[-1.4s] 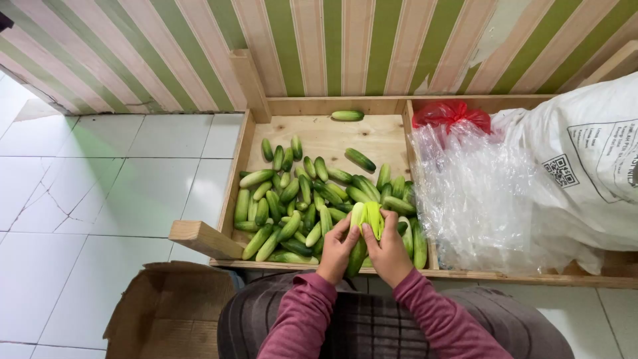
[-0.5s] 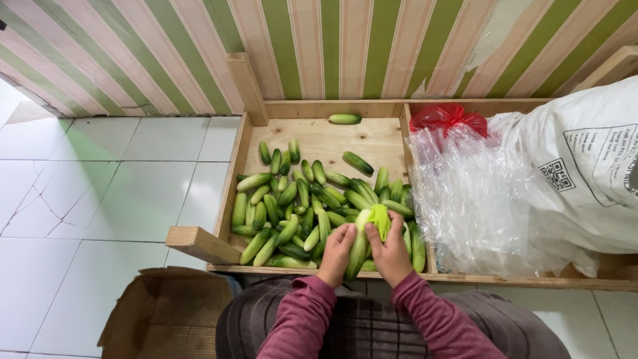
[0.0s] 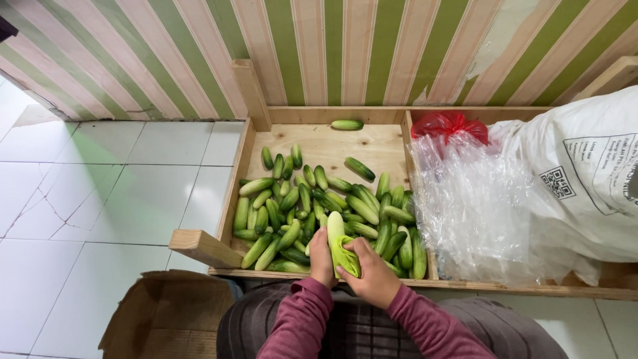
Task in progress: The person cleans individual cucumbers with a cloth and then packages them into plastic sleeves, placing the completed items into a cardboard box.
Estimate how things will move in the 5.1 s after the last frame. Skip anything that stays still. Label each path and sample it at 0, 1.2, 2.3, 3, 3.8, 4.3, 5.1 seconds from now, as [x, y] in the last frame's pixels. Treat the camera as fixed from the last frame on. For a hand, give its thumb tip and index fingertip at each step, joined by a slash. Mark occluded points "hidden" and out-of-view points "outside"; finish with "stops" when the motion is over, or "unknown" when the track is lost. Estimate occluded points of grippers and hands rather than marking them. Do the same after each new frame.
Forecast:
large pale green cucumber: [337, 242] [355, 263] [347, 255] [356, 260] [332, 246] [345, 261] [338, 254]
lime green cloth: [346, 256] [365, 234] [359, 239] [374, 228] [350, 253] [356, 244] [348, 251]
left hand: [325, 228]/[330, 235] [349, 236]/[354, 248] [339, 229]/[348, 233] [355, 231]/[359, 234] [323, 222]/[332, 228] [342, 222]/[346, 227] [329, 220]/[341, 222]
right hand: [337, 270]/[345, 252] [356, 239]/[367, 234] [351, 247]/[361, 239] [367, 231]/[372, 230] [341, 259]/[348, 251] [349, 246]/[355, 246] [339, 257]/[347, 245]

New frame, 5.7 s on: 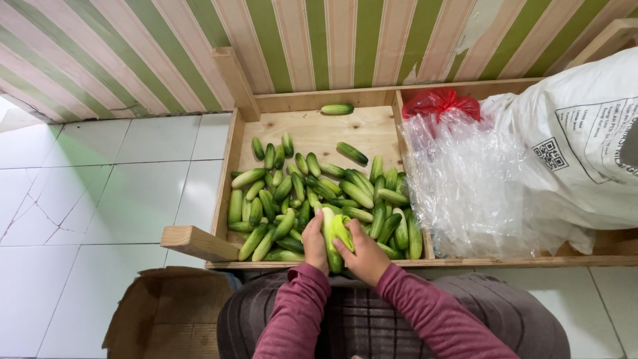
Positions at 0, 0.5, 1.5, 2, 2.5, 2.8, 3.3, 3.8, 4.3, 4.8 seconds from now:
large pale green cucumber: [332, 240] [333, 243] [362, 233] [416, 222] [409, 226] [415, 220] [407, 216] [422, 213] [444, 220] [428, 240]
lime green cloth: [341, 232] [340, 232] hidden hidden [358, 241] stops
clear plastic sleeve: hidden hidden hidden hidden [409, 191] [401, 150] [350, 212] [362, 211] [382, 230] [379, 240]
left hand: [321, 210]/[327, 213] [328, 212]/[340, 216] [350, 213]/[348, 219] [411, 199]/[393, 192] [414, 194]/[410, 188] [393, 173]/[385, 161] [346, 211]/[349, 209] [361, 227]/[349, 220] [368, 235]/[368, 235] [364, 243]/[371, 227]
right hand: [333, 239]/[342, 231] [333, 239]/[340, 230] [350, 251]/[367, 222] [410, 241]/[414, 210] [406, 244]/[407, 212] [410, 239]/[419, 205] [399, 229]/[411, 206] [411, 229]/[441, 209] [437, 230]/[459, 210] [423, 251]/[430, 230]

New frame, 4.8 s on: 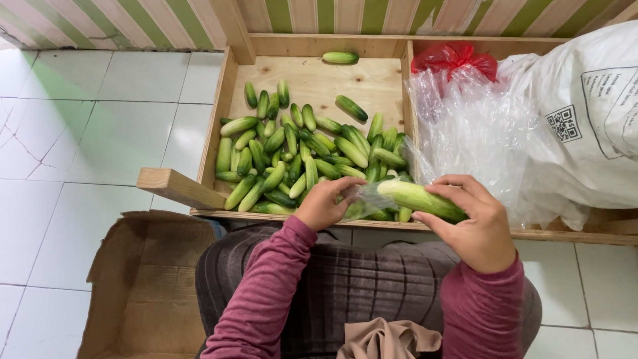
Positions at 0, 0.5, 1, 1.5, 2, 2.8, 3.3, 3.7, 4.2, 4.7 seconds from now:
large pale green cucumber: [423, 199] [387, 200] [349, 192] [354, 201] [360, 192] [345, 199] [357, 208] [349, 193] [360, 201] [336, 179]
clear plastic sleeve: [371, 197] [366, 208] [362, 200] [365, 200] [365, 170] [355, 171] [372, 189] [363, 166] [380, 178] [336, 157]
left hand: [355, 199]/[364, 184] [375, 226]/[372, 195] [368, 201]/[359, 188] [376, 212]/[373, 186] [378, 204]/[371, 187] [364, 203]/[362, 183] [378, 220]/[375, 211] [368, 195]/[367, 183] [381, 211]/[379, 202] [355, 171]/[351, 156]
right hand: [415, 211]/[427, 188] [382, 207]/[400, 178] [372, 195]/[373, 193] [389, 190]/[387, 198] [408, 175]/[418, 152] [365, 196]/[369, 162] [409, 143]/[407, 137] [390, 172]/[388, 154] [434, 146]/[426, 140] [360, 176]/[364, 165]

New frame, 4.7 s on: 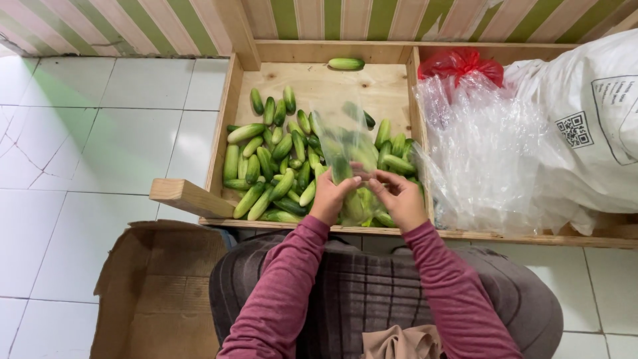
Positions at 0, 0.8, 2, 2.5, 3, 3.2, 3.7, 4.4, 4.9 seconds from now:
large pale green cucumber: [346, 186] [343, 199] [343, 219] [355, 214] [360, 207] [359, 198] [367, 210] [395, 179] [397, 168]
clear plastic sleeve: [345, 165] [334, 160] [340, 193] [378, 196] [378, 195] [375, 189] [368, 204] [391, 181] [393, 171]
left hand: [365, 178]/[361, 163] [341, 162]/[351, 169] [329, 178]/[346, 154] [376, 200]/[383, 186] [383, 204]/[384, 195] [377, 194]/[375, 186] [360, 180]/[361, 176] [352, 176]/[352, 180] [357, 172]/[358, 178]
right hand: [370, 183]/[373, 172] [349, 195]/[351, 179] [361, 193]/[363, 171] [371, 188]/[375, 177] [406, 177]/[406, 177] [406, 178]/[405, 177] [377, 175]/[381, 168] [370, 188]/[365, 185] [375, 189]/[378, 186]

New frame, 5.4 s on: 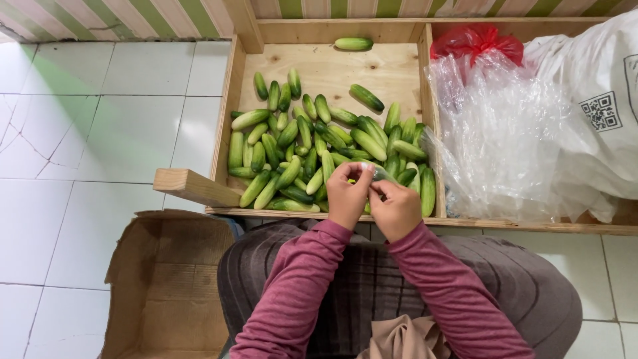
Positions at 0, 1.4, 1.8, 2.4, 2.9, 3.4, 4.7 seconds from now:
large pale green cucumber: [386, 179] [382, 189] [378, 196] [379, 207] [371, 208] [359, 214] [372, 211]
clear plastic sleeve: [381, 176] [379, 180] [377, 190] [378, 203] [371, 205] [360, 211] [372, 208]
left hand: [371, 167]/[366, 168] [379, 176]/[375, 174] [379, 181]/[377, 176] [375, 176]/[373, 171] [375, 178]/[377, 170] [370, 181]/[374, 175] [374, 174]/[374, 169]
right hand: [364, 185]/[366, 188] [382, 175]/[385, 157] [379, 177]/[376, 173] [377, 180]/[378, 180] [378, 182]/[381, 182] [378, 176]/[378, 177] [388, 163]/[384, 173]

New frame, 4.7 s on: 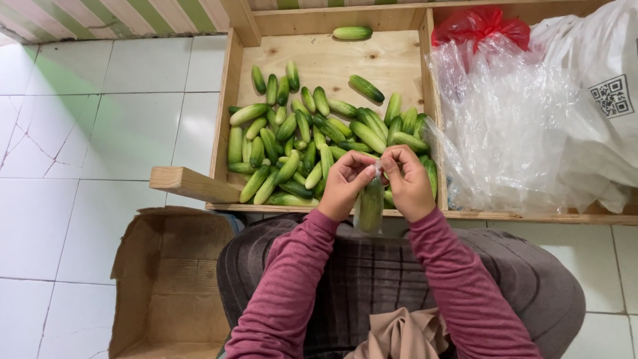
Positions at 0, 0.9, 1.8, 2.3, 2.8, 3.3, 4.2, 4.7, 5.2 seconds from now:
large pale green cucumber: [371, 204] [351, 179] [191, 302] [206, 330] [205, 331] [217, 334] stops
clear plastic sleeve: [371, 201] [347, 176] [188, 302] [202, 330] [202, 331] [213, 334] stops
left hand: [373, 167]/[372, 161] [315, 146]/[316, 144] [171, 351]/outside [187, 357]/[161, 357] [185, 358]/outside [188, 336]/[146, 353] [330, 167]/[329, 162] [326, 164]/[327, 157] [301, 162]/[297, 154]
right hand: [386, 155]/[382, 166] [358, 184]/[350, 167] [194, 312]/[197, 290] [215, 335]/[214, 321] [217, 334]/[214, 319] [176, 334]/[171, 320] [366, 194]/[374, 169] [354, 194]/[372, 184] [360, 195]/[367, 186]

